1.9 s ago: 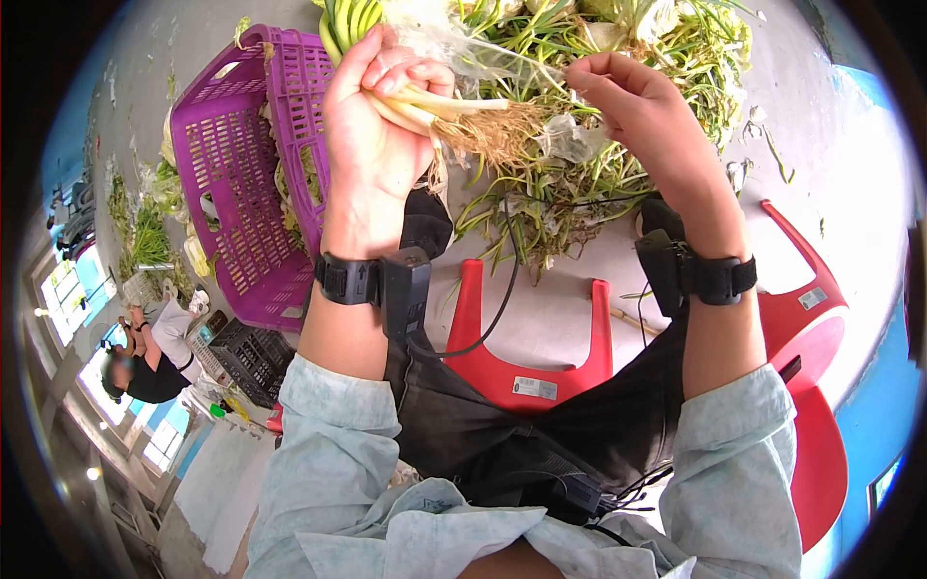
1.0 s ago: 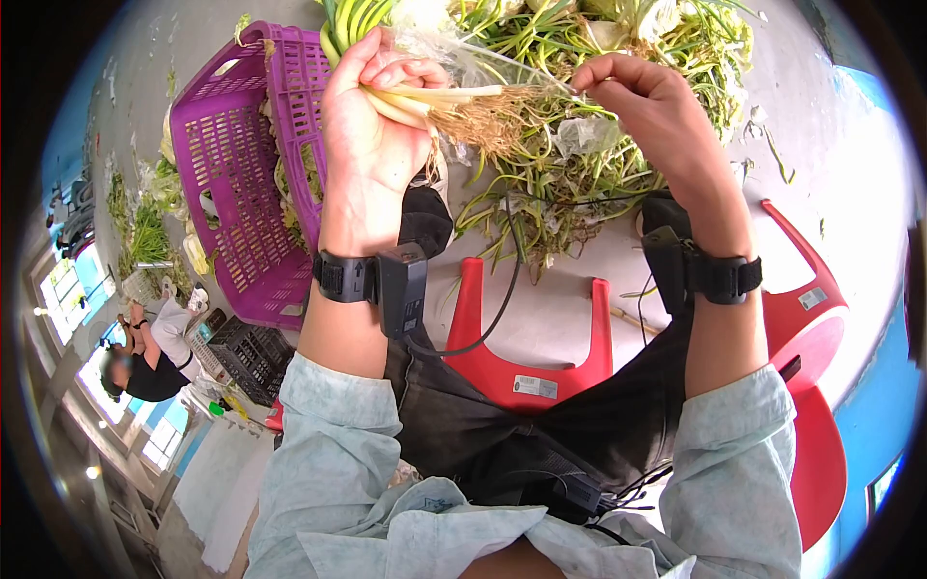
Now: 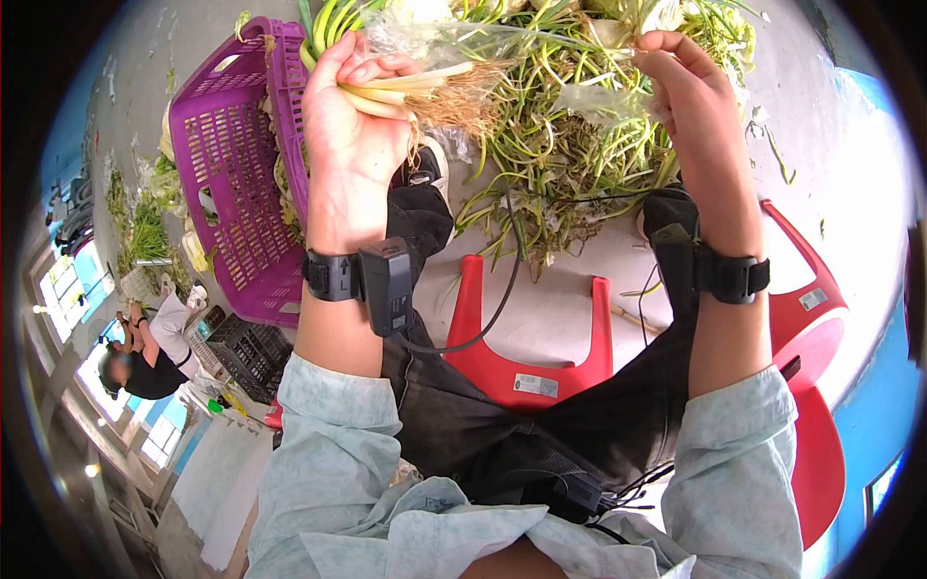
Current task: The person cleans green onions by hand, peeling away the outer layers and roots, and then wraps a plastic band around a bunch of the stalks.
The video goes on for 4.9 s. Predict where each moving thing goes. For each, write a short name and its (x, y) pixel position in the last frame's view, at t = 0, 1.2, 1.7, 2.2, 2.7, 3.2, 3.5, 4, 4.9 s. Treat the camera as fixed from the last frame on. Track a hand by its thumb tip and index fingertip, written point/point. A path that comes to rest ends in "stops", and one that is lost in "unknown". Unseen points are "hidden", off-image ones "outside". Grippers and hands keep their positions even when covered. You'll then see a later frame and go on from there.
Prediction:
bunch of green onions: (348, 78) (372, 79) (416, 78) (473, 85) (481, 91) (476, 84) (479, 85) (518, 94) (492, 82)
clear plastic strip: (471, 41) (439, 50) (466, 46) (541, 116) (549, 123) (557, 101) (574, 114) (597, 154) (559, 114)
left hand: (345, 37)/(340, 73) (382, 30)/(379, 42) (435, 31)/(439, 39) (527, 88)/(534, 80) (533, 90)/(542, 84) (527, 81)/(533, 79) (530, 85)/(531, 85) (591, 150)/(576, 79) (543, 71)/(539, 83)
right hand: (644, 56)/(634, 46) (641, 54)/(631, 46) (627, 57)/(617, 51) (595, 65)/(579, 59) (577, 118)/(561, 74) (595, 75)/(583, 64) (615, 61)/(605, 53) (598, 59)/(592, 70) (602, 84)/(580, 63)

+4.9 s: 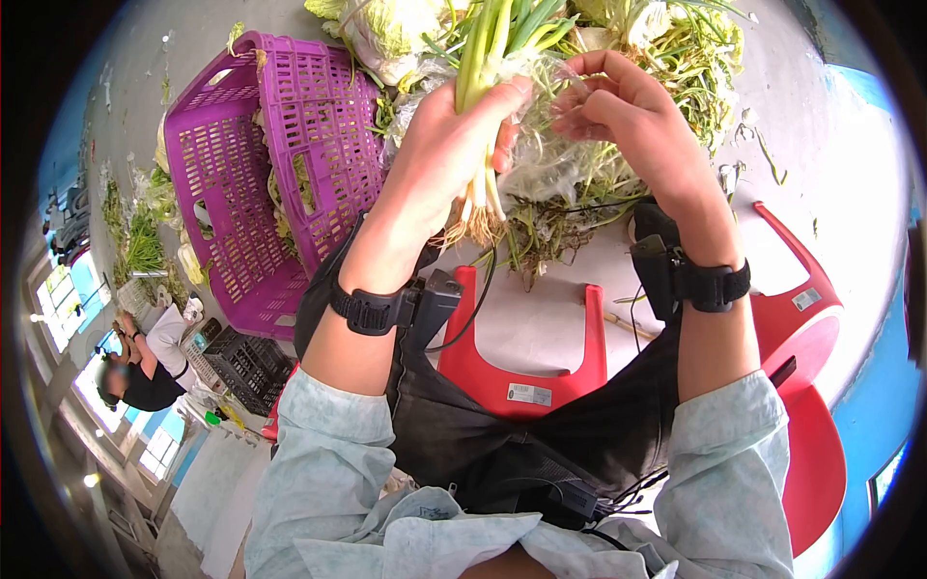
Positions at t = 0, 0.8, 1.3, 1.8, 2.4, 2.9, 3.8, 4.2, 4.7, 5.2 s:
bunch of green onions: (475, 98) (502, 95) (523, 106) (496, 94) (495, 90) (498, 89) (539, 90) (551, 91) (579, 97) (586, 97)
clear plastic strip: (542, 127) (571, 127) (581, 139) (567, 128) (522, 107) (515, 104) (532, 87) (522, 79) (525, 71) (512, 70)
left hand: (525, 86)/(522, 97) (526, 72)/(530, 117) (510, 66)/(554, 110) (461, 55)/(519, 81) (467, 57)/(510, 90) (466, 51)/(515, 89) (510, 70)/(538, 76) (525, 88)/(538, 87) (547, 114)/(519, 95) (532, 92)/(519, 53)
right hand: (584, 96)/(562, 76) (584, 62)/(569, 66) (579, 66)/(567, 72) (573, 74)/(570, 76) (580, 79)/(579, 74) (541, 115)/(533, 115) (558, 84)/(530, 93) (558, 83)/(534, 88) (565, 87)/(544, 97) (561, 93)/(546, 101)

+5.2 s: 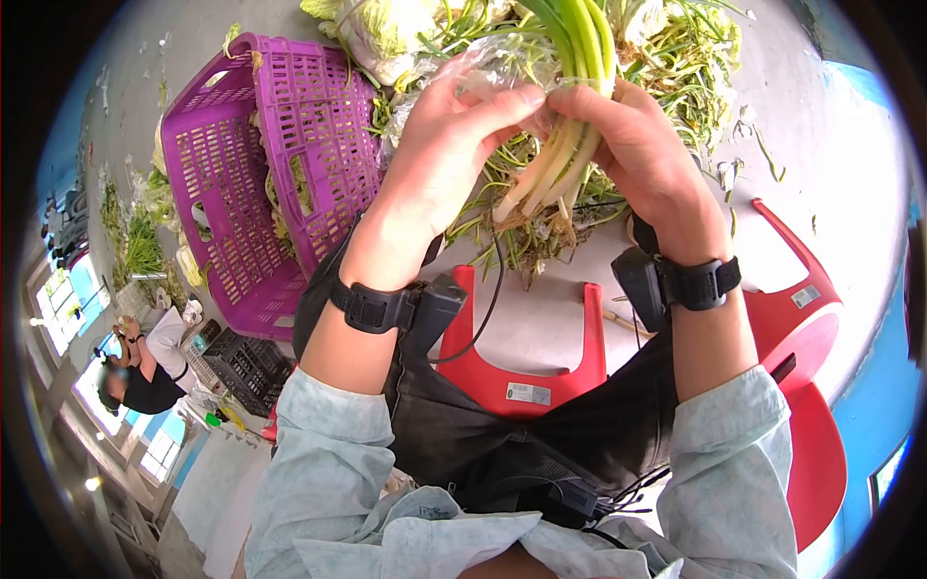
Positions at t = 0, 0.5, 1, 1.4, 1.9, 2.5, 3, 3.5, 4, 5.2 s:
bunch of green onions: (582, 96) (578, 95) (589, 93) (584, 96) (584, 97) (563, 93) (564, 86) (541, 87) (524, 94) (470, 91)
clear plastic strip: (507, 69) (513, 104) (519, 114) (527, 123) (528, 130) (529, 123) (502, 100) (535, 126) (533, 131) (508, 105)
left hand: (527, 92)/(514, 52) (491, 63)/(513, 67) (496, 78)/(507, 98) (521, 76)/(540, 83) (512, 72)/(539, 81) (517, 77)/(541, 81) (446, 69)/(498, 47) (541, 90)/(506, 70) (542, 87)/(554, 87) (501, 72)/(505, 63)
right hand: (557, 92)/(542, 100) (553, 90)/(545, 100) (561, 87)/(559, 93) (552, 92)/(566, 96) (556, 89)/(568, 100) (545, 109)/(570, 98) (545, 96)/(537, 62) (533, 120)/(518, 61) (519, 124)/(520, 87) (523, 101)/(521, 90)

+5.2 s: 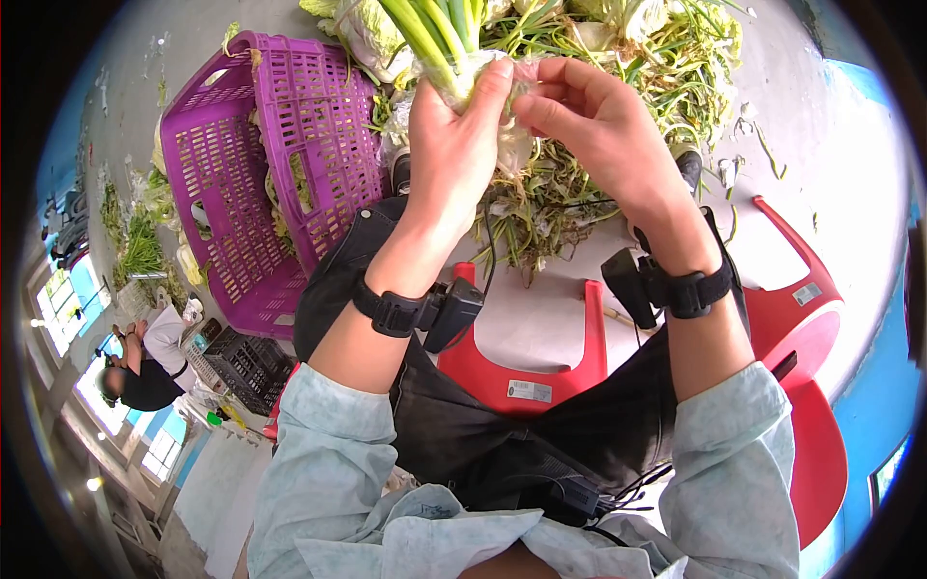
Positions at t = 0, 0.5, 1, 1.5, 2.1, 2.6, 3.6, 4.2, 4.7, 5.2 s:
bunch of green onions: (469, 84) (501, 101) (508, 98) (513, 101) (517, 100) (515, 99) (503, 90) (514, 89) (528, 92) (514, 99)
clear plastic strip: (507, 98) (536, 80) (537, 77) (546, 74) (539, 85) (532, 93) (519, 84) (526, 87) (531, 89) (518, 98)
left hand: (500, 65)/(504, 56) (552, 78)/(541, 73) (549, 84)/(557, 87) (558, 90)/(562, 102) (569, 105)/(537, 94) (559, 107)/(548, 78) (532, 84)/(529, 63) (522, 80)/(537, 71) (535, 97)/(545, 77) (529, 122)/(547, 87)
right hand: (522, 93)/(520, 84) (578, 56)/(559, 73) (589, 54)/(588, 58) (593, 48)/(595, 56) (590, 56)/(590, 59) (564, 67)/(564, 70) (549, 67)/(546, 72) (546, 76)/(541, 75) (548, 82)/(546, 85) (540, 87)/(535, 95)

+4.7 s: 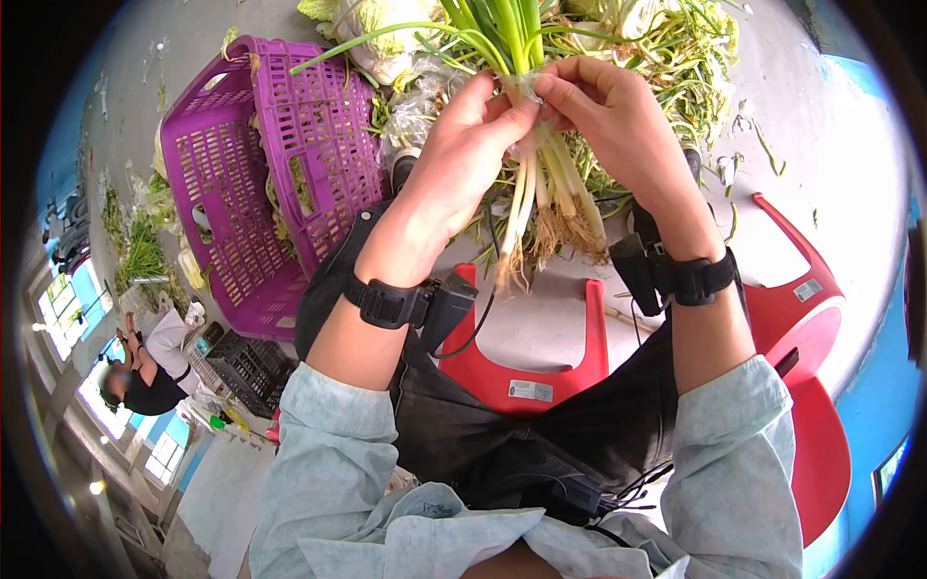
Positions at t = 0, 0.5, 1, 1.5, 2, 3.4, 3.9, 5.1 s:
bunch of green onions: (523, 93) (509, 100) (492, 102) (469, 93) (505, 105) (450, 108) (470, 106) (463, 108)
clear plastic strip: (526, 90) (513, 99) (498, 94) (475, 83) (511, 98) hidden hidden hidden
left hand: (530, 98)/(540, 77) (524, 123)/(542, 88) (522, 118)/(543, 97) (507, 100)/(505, 83) (539, 103)/(540, 78) (485, 71)/(471, 104) (499, 55)/(497, 91) (485, 63)/(494, 77)
right hand: (543, 82)/(541, 86) (534, 88)/(530, 96) (524, 88)/(521, 97) (549, 71)/(542, 77) (549, 75)/(549, 79) (544, 84)/(545, 82) stops

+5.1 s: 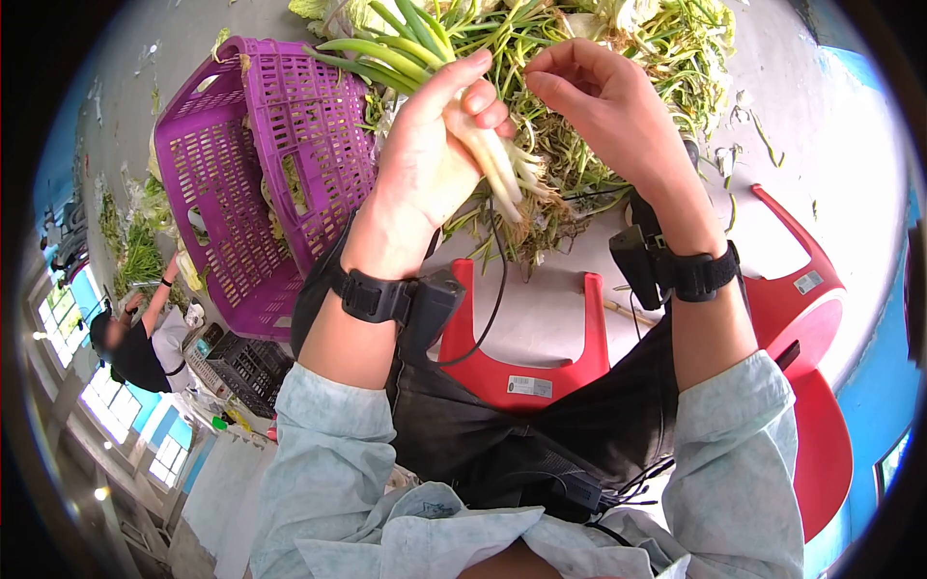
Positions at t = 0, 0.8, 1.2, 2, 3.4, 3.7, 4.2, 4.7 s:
bunch of green onions: (452, 101) (441, 103) (437, 106) (459, 102) (462, 105) (475, 108) (480, 106) (491, 107)
clear plastic strip: hidden hidden hidden hidden (472, 114) (480, 115) (493, 118) hidden
left hand: (473, 55)/(483, 69) (458, 43)/(436, 94) (461, 65)/(434, 104) (476, 56)/(468, 111) (463, 60)/(488, 81) (491, 60)/(526, 78) (498, 58)/(509, 95) (511, 58)/(541, 77)
right hand: (536, 79)/(536, 75) (535, 82)/(532, 76) (531, 88)/(532, 81) (530, 90)/(530, 81) (500, 117)/(502, 97) (499, 140)/(503, 118) (523, 108)/(522, 99) (511, 139)/(513, 111)

